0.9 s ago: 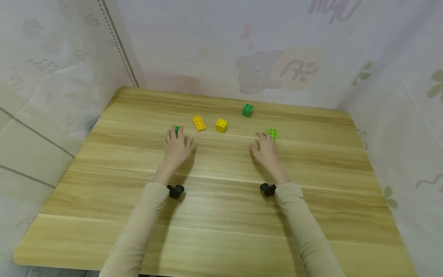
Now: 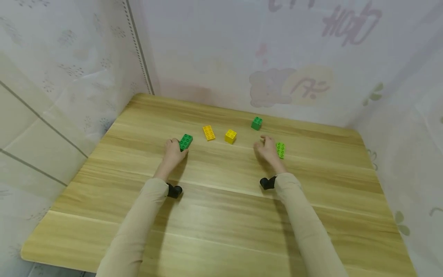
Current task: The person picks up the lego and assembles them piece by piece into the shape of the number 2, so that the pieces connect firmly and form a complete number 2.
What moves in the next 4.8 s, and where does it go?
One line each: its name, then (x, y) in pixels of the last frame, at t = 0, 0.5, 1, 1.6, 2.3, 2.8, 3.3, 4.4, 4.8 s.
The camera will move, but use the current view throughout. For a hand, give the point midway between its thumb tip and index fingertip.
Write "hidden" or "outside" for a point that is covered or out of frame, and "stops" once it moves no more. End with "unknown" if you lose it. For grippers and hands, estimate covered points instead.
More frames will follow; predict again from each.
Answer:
long dark green brick: (186, 142) (192, 145) (209, 153) (227, 158) (237, 154) stops
yellow square brick: (230, 136) (230, 136) (231, 137) (245, 134) (259, 138) (245, 140) (239, 145) (235, 148) (236, 148)
left hand: (176, 147) (183, 149) (200, 156) (218, 160) (228, 155) stops
right hand: (253, 139) (234, 141) (226, 138) (241, 135) (255, 139) (242, 140) (236, 145) (231, 148) (231, 147)

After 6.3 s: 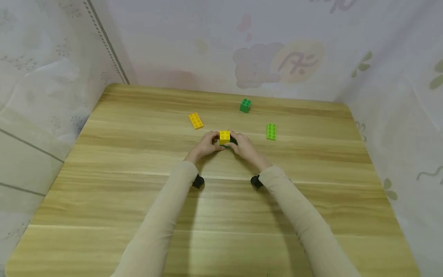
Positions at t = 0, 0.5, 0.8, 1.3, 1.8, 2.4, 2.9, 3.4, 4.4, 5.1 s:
lime green flat plate: (271, 132) (271, 132) (271, 132) (271, 132) (268, 132) (277, 130) (292, 120) (278, 110) (235, 128) (232, 134)
right hand: (221, 137) (220, 140) (228, 138) (267, 133) (265, 135) (275, 134) (290, 123) (277, 112) (234, 127) (231, 134)

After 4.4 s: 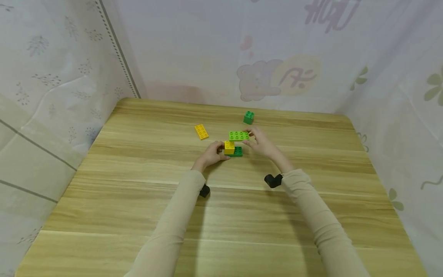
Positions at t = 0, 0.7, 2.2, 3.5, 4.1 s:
right hand: (238, 135) (235, 142) (224, 143) stops

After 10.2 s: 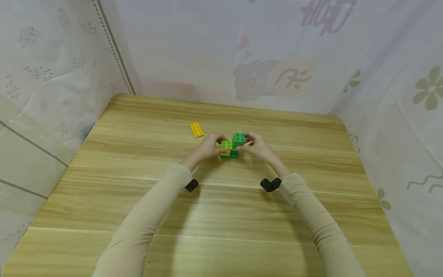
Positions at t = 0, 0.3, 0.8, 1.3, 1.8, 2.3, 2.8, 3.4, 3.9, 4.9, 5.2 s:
yellow flat plate: (197, 130) (197, 130) (197, 130) (197, 130) (197, 130) (197, 130) (197, 130) (197, 130) (198, 130) (196, 122) (188, 116)
left hand: (223, 146) (223, 146) (224, 147) (224, 147) (224, 147) (224, 146) (224, 146) (203, 134) (195, 133) (187, 127) (178, 121)

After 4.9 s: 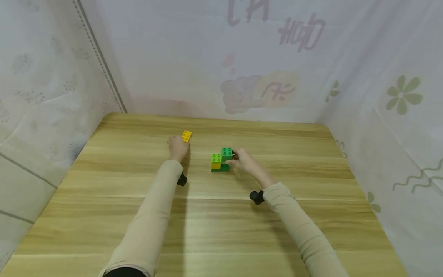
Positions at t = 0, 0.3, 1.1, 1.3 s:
yellow flat plate: (186, 137) (178, 131) (186, 103) (192, 100)
left hand: (178, 142) (169, 136) (176, 106) (182, 103)

